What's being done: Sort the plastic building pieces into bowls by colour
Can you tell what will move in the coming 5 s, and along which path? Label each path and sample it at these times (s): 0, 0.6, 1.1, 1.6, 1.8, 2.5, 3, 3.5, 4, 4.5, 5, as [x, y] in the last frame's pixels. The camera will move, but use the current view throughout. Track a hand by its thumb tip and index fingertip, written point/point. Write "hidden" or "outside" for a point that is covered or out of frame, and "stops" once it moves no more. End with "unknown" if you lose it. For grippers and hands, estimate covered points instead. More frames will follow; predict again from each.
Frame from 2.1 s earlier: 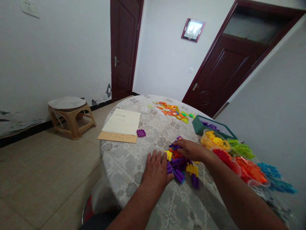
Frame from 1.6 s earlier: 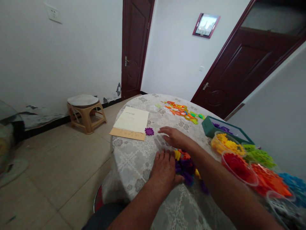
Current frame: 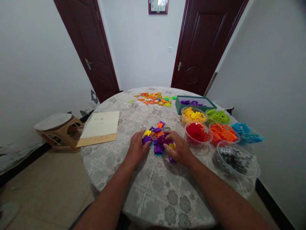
bunch of purple building pieces: [147, 139] [142, 141] [141, 140] [143, 141] [145, 142] [152, 148] [151, 147] [127, 138] [139, 143] [150, 146] [149, 143]
left hand: [148, 141]/[146, 132] [143, 141]/[145, 136] [144, 143]/[143, 133] [146, 146]/[146, 135] [150, 149]/[150, 137] [154, 153]/[153, 141] [152, 149]/[151, 138] [127, 140]/[124, 131] [139, 145]/[138, 135] [157, 151]/[153, 138] [149, 146]/[147, 135]
right hand: [166, 145]/[165, 142] [162, 144]/[159, 133] [166, 140]/[164, 138] [167, 140]/[167, 139] [166, 141]/[167, 140] [166, 143]/[167, 139] [161, 147]/[159, 139] [156, 159]/[150, 148] [159, 149]/[156, 138] [156, 154]/[152, 139] [173, 164]/[171, 156]

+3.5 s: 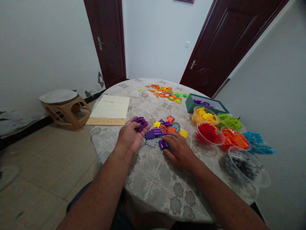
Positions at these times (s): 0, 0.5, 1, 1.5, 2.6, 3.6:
bunch of purple building pieces: [141, 124] [152, 131] [163, 136] [162, 133] [164, 141] [157, 131]
left hand: [141, 126]/[138, 117] [153, 134]/[152, 123] [170, 142]/[166, 129] [163, 136]/[161, 125] [164, 134]/[165, 130] [167, 130]/[161, 125]
right hand: [166, 150]/[160, 139] [170, 141]/[169, 130] [168, 145]/[166, 130] [181, 158]/[179, 150] [164, 134]/[160, 132] [167, 133]/[165, 128]

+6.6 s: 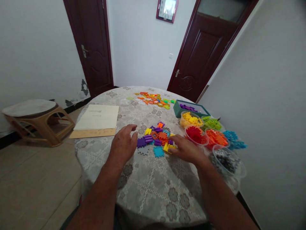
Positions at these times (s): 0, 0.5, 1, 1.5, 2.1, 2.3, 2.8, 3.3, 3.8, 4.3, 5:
yellow ridged building pieces: [168, 148] [170, 141] [161, 140] [158, 142] [140, 133] [136, 133] [135, 132] [145, 138] [148, 138] [152, 140] [154, 137]
purple ridged building piece: [171, 142] [171, 142] [171, 142] [171, 142] [171, 142] [171, 142] [171, 145] [169, 136] [169, 136] [166, 137] [175, 129]
left hand: [136, 133]/[138, 128] [149, 138]/[149, 133] [159, 139]/[162, 137] [155, 139]/[154, 135] [145, 135]/[139, 127] [138, 132]/[134, 127] [135, 132]/[133, 125] [144, 136]/[144, 130] [147, 137]/[147, 131] [151, 140]/[151, 132] [155, 137]/[154, 131]
right hand: [169, 149]/[167, 141] [169, 146]/[167, 138] [161, 146]/[161, 134] [162, 149]/[158, 137] [175, 138]/[169, 133] [175, 141]/[169, 136] [174, 147]/[170, 144] [170, 138]/[168, 136] [171, 139]/[168, 133] [167, 139]/[166, 133] [177, 132]/[177, 129]

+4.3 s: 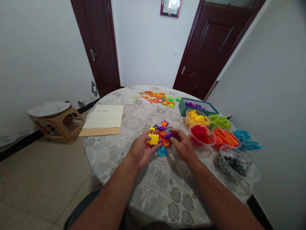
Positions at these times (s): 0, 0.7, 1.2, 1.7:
yellow ridged building pieces: [153, 139] [154, 136] [154, 133] [153, 132]
purple ridged building piece: [168, 136] [178, 128] [225, 149] [247, 158]
left hand: [152, 139]/[153, 131] [157, 136]/[156, 129] [154, 133]/[155, 128] [153, 136]/[153, 127]
right hand: [169, 138]/[168, 132] [179, 131]/[179, 128] [230, 151]/[227, 146] [250, 161]/[248, 157]

